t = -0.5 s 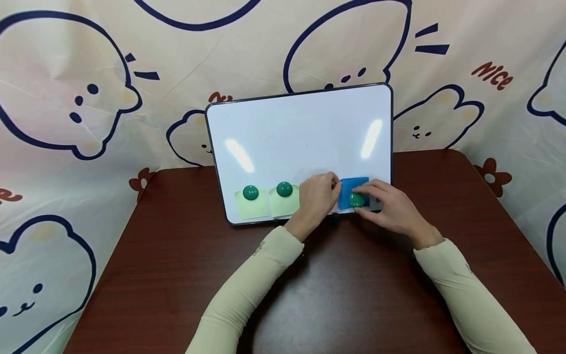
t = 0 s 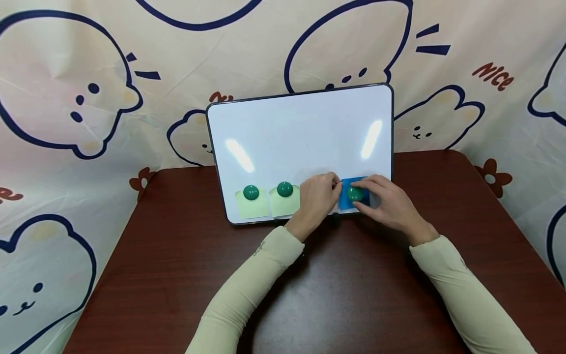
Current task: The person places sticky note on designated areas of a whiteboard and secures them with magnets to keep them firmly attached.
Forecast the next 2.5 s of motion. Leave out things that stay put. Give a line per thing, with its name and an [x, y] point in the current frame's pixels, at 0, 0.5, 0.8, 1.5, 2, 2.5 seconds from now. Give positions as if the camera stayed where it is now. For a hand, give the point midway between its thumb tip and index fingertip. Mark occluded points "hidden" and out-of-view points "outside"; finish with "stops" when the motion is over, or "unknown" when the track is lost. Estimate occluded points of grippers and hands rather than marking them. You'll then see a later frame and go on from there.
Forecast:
round green magnet: [356, 194] [355, 188] [354, 185] [353, 182] [353, 180] hidden
right hand: [349, 196] [348, 190] [348, 188] [347, 183] [348, 182] unknown

